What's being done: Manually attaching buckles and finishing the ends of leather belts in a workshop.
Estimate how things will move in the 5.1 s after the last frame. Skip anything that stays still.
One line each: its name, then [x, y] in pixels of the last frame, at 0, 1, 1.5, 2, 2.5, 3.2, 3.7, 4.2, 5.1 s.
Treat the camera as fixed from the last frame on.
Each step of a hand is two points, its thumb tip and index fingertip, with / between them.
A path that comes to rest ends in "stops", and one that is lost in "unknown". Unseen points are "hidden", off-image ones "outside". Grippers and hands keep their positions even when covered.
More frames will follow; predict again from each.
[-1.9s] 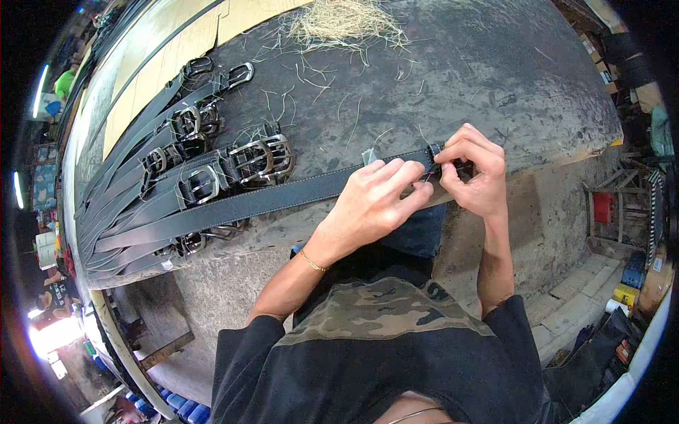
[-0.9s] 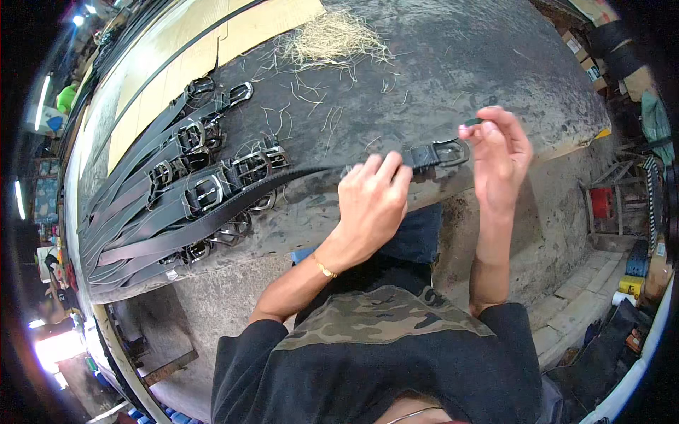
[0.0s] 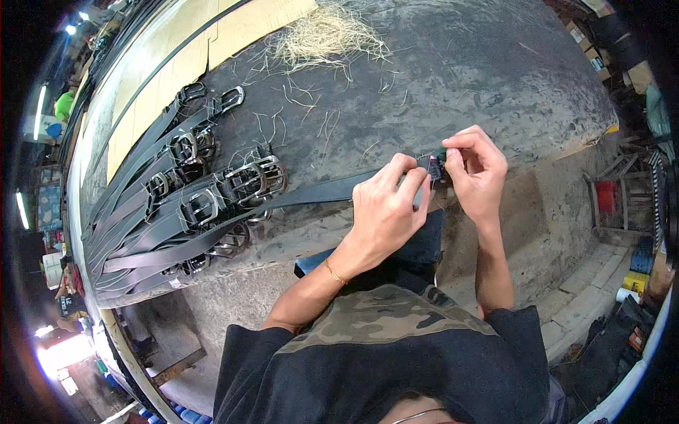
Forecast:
gray cloth: [418, 197] [416, 194] [404, 208] hidden hidden [410, 231] [404, 238] [406, 237] [417, 188]
small green thread burner with glowing tip: [441, 155] [453, 143] [453, 140] [456, 138] [427, 150] [422, 159] [428, 173] [426, 176] [470, 137]
left hand: [425, 182]/[420, 177] [420, 176]/[421, 168] [412, 202]/[417, 195] [416, 187]/[419, 179] [415, 207]/[423, 194] [416, 207]/[422, 196] [413, 215]/[415, 205] [414, 216]/[414, 206] [431, 191]/[431, 166]
right hand: [450, 151]/[447, 144] [464, 138]/[459, 135] [462, 135]/[458, 131] [467, 135]/[462, 130] [439, 149]/[435, 141] [433, 155]/[428, 147] [439, 165]/[435, 162] [436, 171]/[432, 167] [481, 136]/[477, 129]

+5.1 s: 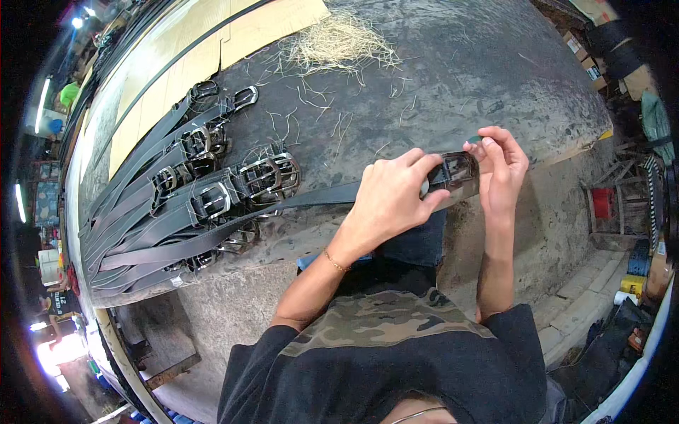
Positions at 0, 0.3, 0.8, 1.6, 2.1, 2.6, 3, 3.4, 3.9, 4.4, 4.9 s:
black leather belt with metal buckle: [291, 201] [292, 204] [291, 207] [276, 196] [294, 194] [287, 199] [285, 199] [285, 195] stops
gray cloth: [424, 188] [419, 189] [421, 171] [423, 135] [449, 191] [385, 188] [395, 171] [490, 114] [496, 257] [466, 239] [449, 255]
small green thread burner with glowing tip: [473, 140] [462, 161] [449, 169] [483, 139] [530, 136] [538, 158] [535, 160] [584, 185] [571, 161] [538, 154] [541, 159]
left hand: [438, 191]/[437, 167] [430, 196]/[441, 186] [422, 189]/[427, 180] [441, 147]/[409, 114] [434, 241]/[448, 233] [426, 217]/[436, 200] [420, 201]/[443, 178] [510, 164]/[528, 134] [482, 259]/[501, 250] [461, 243]/[474, 232] [466, 254]/[453, 255]
right hand: [484, 140]/[480, 133] [472, 155]/[468, 152] [458, 169]/[456, 165] [492, 138]/[488, 128] [536, 151]/[538, 141] [537, 159]/[540, 153] [541, 160]/[542, 158] [587, 196]/[588, 187] [581, 165]/[582, 157] [542, 147]/[535, 138] [454, 177]/[443, 151]

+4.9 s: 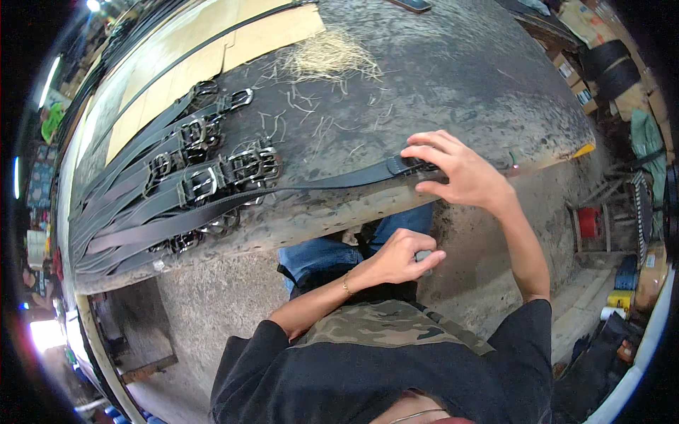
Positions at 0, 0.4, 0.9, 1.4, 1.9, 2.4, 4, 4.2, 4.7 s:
black leather belt with metal buckle: [271, 190] [263, 198] [245, 182] [224, 163] [158, 80] [191, 70] [176, 65] stops
black leather belt with metal buckle: [138, 209] [138, 209] [138, 209] [138, 209] [138, 209] [138, 209] [138, 209] [138, 209] [122, 231]
gray cloth: [423, 257] [378, 259] [260, 233] [88, 254] [65, 154] [134, 133] [173, 173] [110, 208] hidden
small green thread burner with glowing tip: [512, 162] [512, 162] hidden hidden hidden hidden [531, 158] [517, 110] [487, 78]
left hand: [440, 256]/[427, 258] [389, 228]/[397, 206] [224, 196]/[235, 185] [69, 245]/[72, 243] [60, 137]/[62, 146] [151, 100]/[142, 101] [172, 173]/[159, 151] [116, 194]/[104, 176] [191, 208]/[184, 187]
right hand: [428, 179]/[417, 153] [436, 193]/[434, 192] [458, 187]/[453, 170] [491, 110]/[485, 89] outside [318, 8]/outside [524, 138]/[529, 138] [520, 99]/[518, 97] [500, 85]/[498, 76]

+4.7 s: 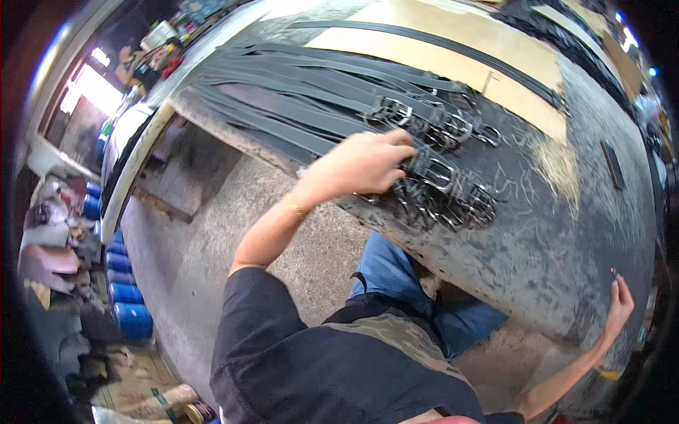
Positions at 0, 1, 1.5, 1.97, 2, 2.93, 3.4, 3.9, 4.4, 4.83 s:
black leather belt with metal buckle: [302, 116] [431, 200] [462, 227] [462, 225] [463, 225] [467, 229] [468, 229] [470, 232] [468, 233] [465, 231]
small green thread burner with glowing tip: [615, 275] [606, 272] [601, 291] [574, 283] [572, 283] [544, 293] [546, 297] [544, 307] [538, 308] [536, 308]
left hand: [397, 172]/[406, 151] [526, 302]/[543, 282] [535, 280]/[545, 281] [538, 282]/[537, 279] [538, 283]/[536, 279] [532, 287]/[533, 282] [538, 256]/[539, 251] [524, 308]/[537, 284] stops
right hand: [616, 283]/[619, 275] [606, 282]/[608, 278] [598, 302]/[602, 291] [574, 293]/[577, 287] [571, 293]/[574, 288] [543, 300]/[548, 302] [547, 300]/[551, 299] [546, 313]/[549, 315] [540, 313]/[543, 316] [538, 313]/[542, 316]

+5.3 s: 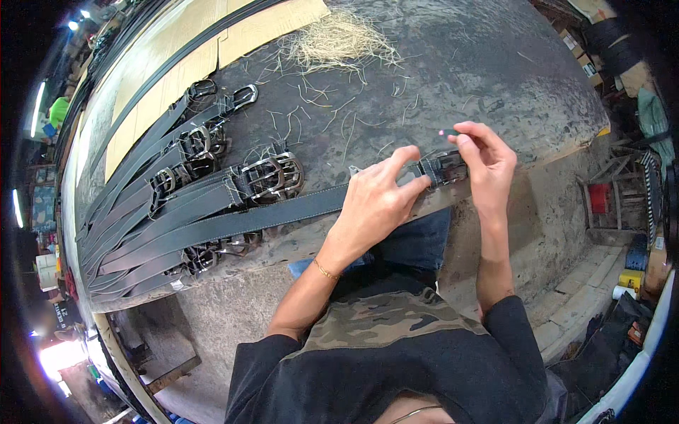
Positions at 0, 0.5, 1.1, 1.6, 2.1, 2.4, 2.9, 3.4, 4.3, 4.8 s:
gray cloth: [354, 171] [359, 173] [361, 173] [360, 164] [360, 180] [375, 180] [380, 183] [380, 183] [347, 167] [344, 172]
small green thread burner with glowing tip: [449, 132] [425, 166] [425, 169] [445, 138] [461, 131] [451, 139] [428, 179] [427, 183] [452, 129] [538, 136]
left hand: [415, 191]/[426, 181] [415, 198]/[421, 186] [415, 197]/[425, 186] [371, 154]/[373, 138] [419, 197]/[424, 187] [420, 201]/[425, 192] [414, 207]/[417, 198] [416, 208]/[418, 199] [415, 192]/[415, 172] [403, 186]/[406, 176]
right hand: [460, 137]/[457, 127] [434, 161]/[427, 154] [432, 163]/[426, 156] [452, 142]/[448, 135] [473, 134]/[469, 122] [464, 139]/[460, 133] [438, 173]/[436, 170] [438, 178]/[435, 175] [463, 130]/[460, 118] [539, 138]/[543, 130]

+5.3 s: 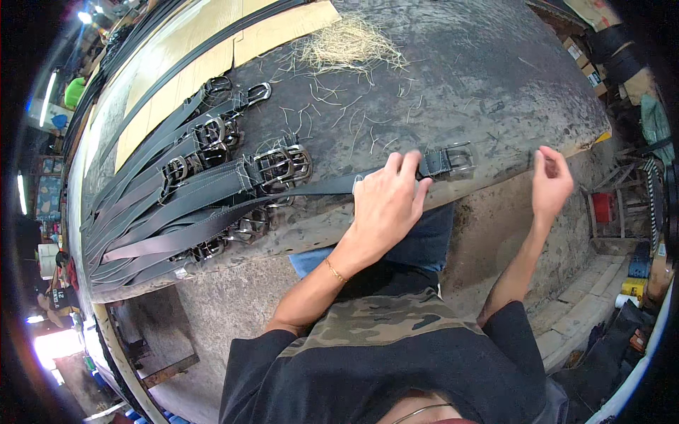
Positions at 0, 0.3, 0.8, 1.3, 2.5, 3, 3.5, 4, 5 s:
small green thread burner with glowing tip: [534, 155] [482, 111] [433, 153] [431, 157] [447, 153] [451, 151] [446, 153] [452, 149] [453, 147]
left hand: [424, 180]/[414, 173] [424, 155]/[415, 143] [419, 173]/[420, 165] [419, 174]/[421, 165] [433, 186]/[437, 171] [424, 189]/[431, 173] [423, 188]/[440, 169] [427, 187]/[432, 170] [426, 186]/[432, 175]
right hand: [537, 154]/[539, 149] [494, 122]/[491, 112] [443, 151]/[444, 147] [441, 157]/[444, 151] [456, 156]/[459, 149] [459, 152]/[460, 146] [456, 154]/[459, 149] [460, 151]/[462, 146] [462, 148]/[462, 144]

